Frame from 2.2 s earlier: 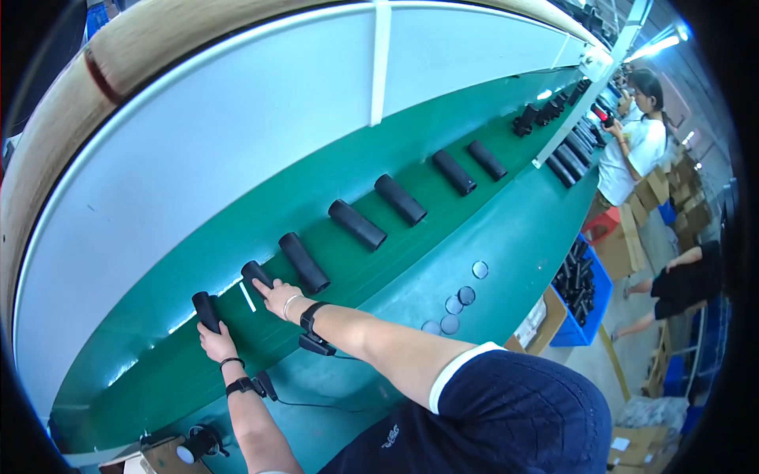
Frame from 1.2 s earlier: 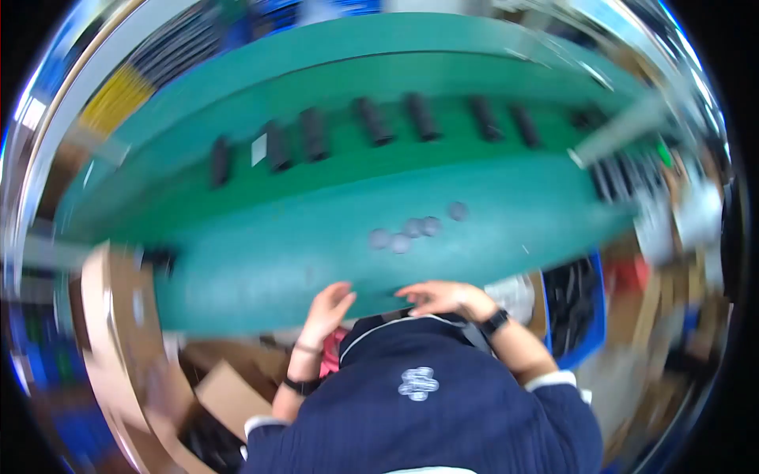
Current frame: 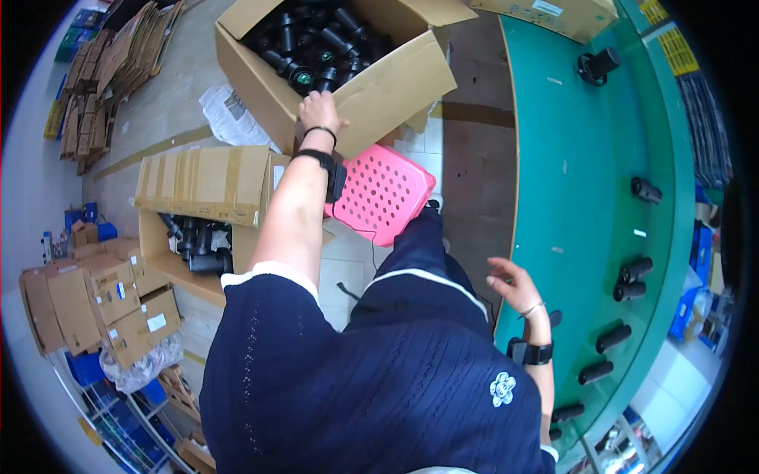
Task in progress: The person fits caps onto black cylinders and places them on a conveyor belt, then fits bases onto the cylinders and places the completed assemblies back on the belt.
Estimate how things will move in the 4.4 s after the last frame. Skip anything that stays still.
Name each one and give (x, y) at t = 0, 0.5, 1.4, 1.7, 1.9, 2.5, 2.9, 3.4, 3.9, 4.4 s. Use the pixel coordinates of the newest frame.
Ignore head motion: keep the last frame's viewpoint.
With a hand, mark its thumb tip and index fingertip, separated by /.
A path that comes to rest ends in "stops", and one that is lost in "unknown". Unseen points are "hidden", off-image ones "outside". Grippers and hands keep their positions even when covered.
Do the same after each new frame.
open cardboard box of black bases: (332, 59) (335, 60) (326, 46) (311, 46) (317, 43) (340, 38) stops
pink plastic stool: (379, 194) (376, 194) (447, 186) (464, 184) stops
black flanged base: hidden hidden hidden hidden hidden (325, 69) (327, 84) (310, 57) (268, 25) (552, 113)
black flanged base: hidden hidden hidden hidden hidden hidden hidden hidden (334, 19) (586, 204)
black flanged base: hidden hidden hidden hidden hidden hidden outside (385, 45) (407, 16) (560, 268)
left hand: (343, 120)/(328, 99) (331, 105)/(319, 98) (342, 104)/(338, 99) (341, 99)/(343, 103) (353, 104)/(354, 105) (339, 83)/(334, 87) (331, 102)/(327, 102) (329, 72)/(317, 81) (265, 57)/(265, 60) (526, 112)/(519, 100)
right hand: (488, 282)/(488, 263) (403, 227)/(410, 224) (466, 158)/(471, 147) (414, 124)/(407, 117) (401, 55)/(388, 49) (328, 11)/outside (317, 0)/outside (356, 57)/(357, 52) (355, 16)/(356, 11) (576, 220)/(581, 221)

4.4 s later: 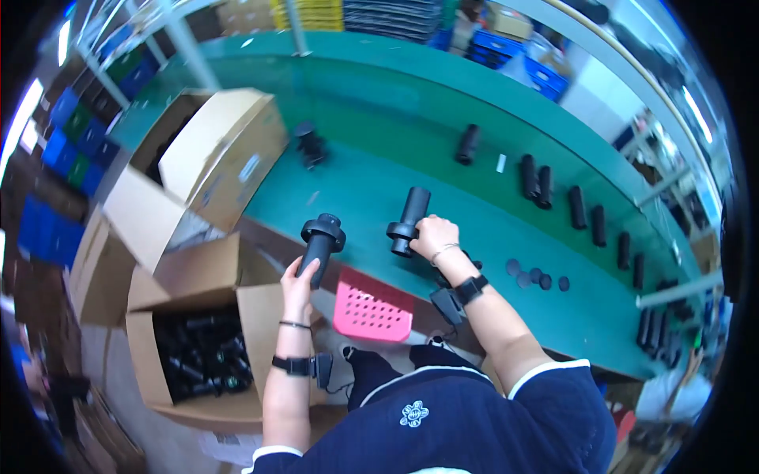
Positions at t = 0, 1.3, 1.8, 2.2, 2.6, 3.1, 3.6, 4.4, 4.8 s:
black flanged base: (320, 243) (362, 187) (371, 197) (383, 195) stops
black flanged base: (409, 222) (451, 231) stops
black flanged base: (455, 268) (550, 268) (555, 255) (552, 236) (549, 233) (529, 228) (522, 242) (521, 232) (521, 234)
left hand: (316, 261)/(306, 255) (375, 208)/(346, 199) (390, 219)/(351, 209) (520, 271)/(514, 226) (531, 266)/(524, 228) (528, 256)/(517, 221) (523, 269)/(520, 262) (518, 263)/(523, 251) (520, 263)/(526, 253)
right hand: (418, 242)/(421, 234) (556, 240)/(559, 233) (582, 230)/(580, 228) (567, 221)/(570, 208) (573, 214)/(570, 192) (529, 264)/(538, 238) (528, 275)/(544, 252) (525, 266)/(533, 246) (522, 268)/(530, 247)

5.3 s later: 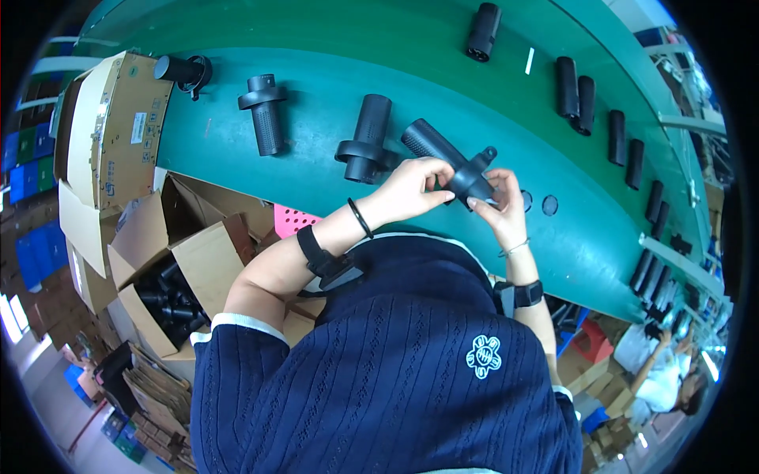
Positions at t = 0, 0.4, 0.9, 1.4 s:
left hand: (452, 196)/(449, 182) (447, 166)/(446, 179) (438, 167)/(441, 173) (447, 162)/(445, 174)
right hand: (470, 203)/(487, 174) (458, 196)/(469, 166) (453, 196)/(461, 169) (490, 163)/(474, 170)

